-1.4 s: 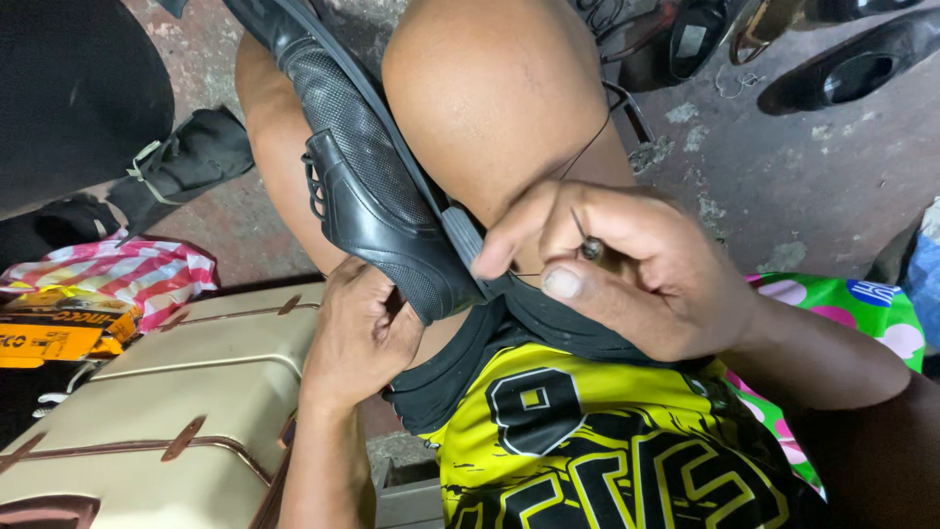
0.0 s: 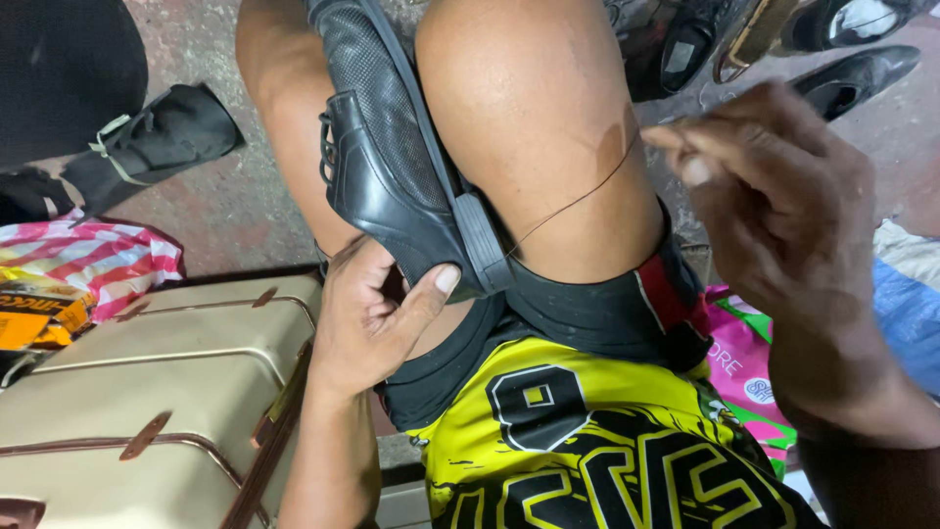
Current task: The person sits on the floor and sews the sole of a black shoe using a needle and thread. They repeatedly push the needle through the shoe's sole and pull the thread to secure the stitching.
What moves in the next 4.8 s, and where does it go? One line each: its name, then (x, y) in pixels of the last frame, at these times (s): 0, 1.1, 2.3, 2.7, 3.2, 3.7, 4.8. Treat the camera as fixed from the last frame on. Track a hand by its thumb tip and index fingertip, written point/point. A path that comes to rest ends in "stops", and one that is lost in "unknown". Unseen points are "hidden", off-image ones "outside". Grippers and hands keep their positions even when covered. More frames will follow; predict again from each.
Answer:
stitching awl needle: hidden (496, 254) (500, 258) (503, 254) hidden hidden (542, 251)
black sewing thread: (582, 198) (605, 168) (615, 138) (615, 138) (615, 138) (615, 138) (306, 274)
left hand: (449, 272)/(439, 257) (464, 284)/(437, 265) (485, 303)/(413, 304) (481, 295)/(422, 295) (479, 294)/(419, 292) (473, 292)/(421, 276) (381, 266)/(407, 268)
right hand: (686, 167)/(658, 155) (555, 341)/(516, 244) (539, 263)/(519, 251) (529, 260)/(539, 239) (501, 259)/(499, 230) (475, 268)/(474, 235) (517, 266)/(533, 249)

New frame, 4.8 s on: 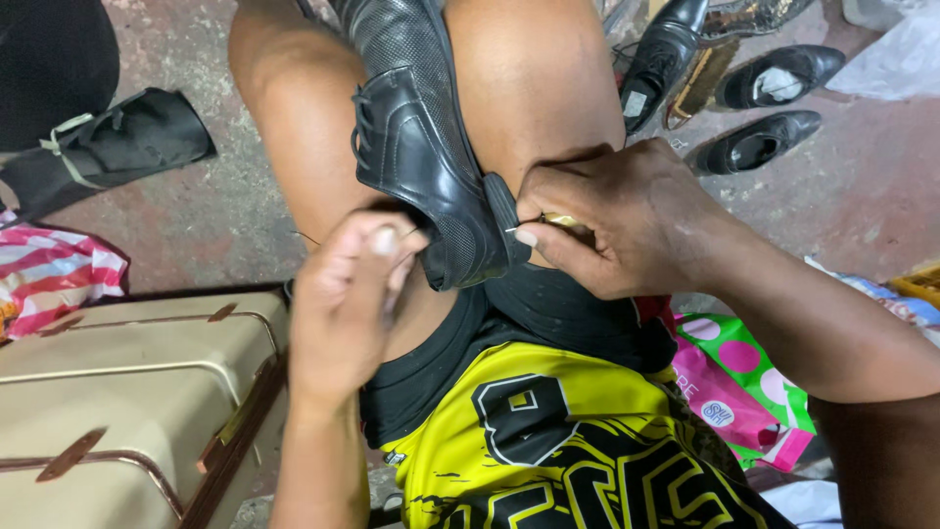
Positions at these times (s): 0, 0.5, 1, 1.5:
black leather dress shoe: (420, 144) (412, 150) (403, 147) (397, 142)
stitching awl needle: (552, 222) (516, 230) (547, 202) (577, 174)
left hand: (389, 234)/(414, 239) (438, 260)/(423, 262) (431, 266)/(415, 270) (430, 257)/(419, 255)
right hand: (527, 236)/(543, 220) (521, 245)/(543, 229) (529, 243)/(533, 208) (539, 222)/(626, 154)

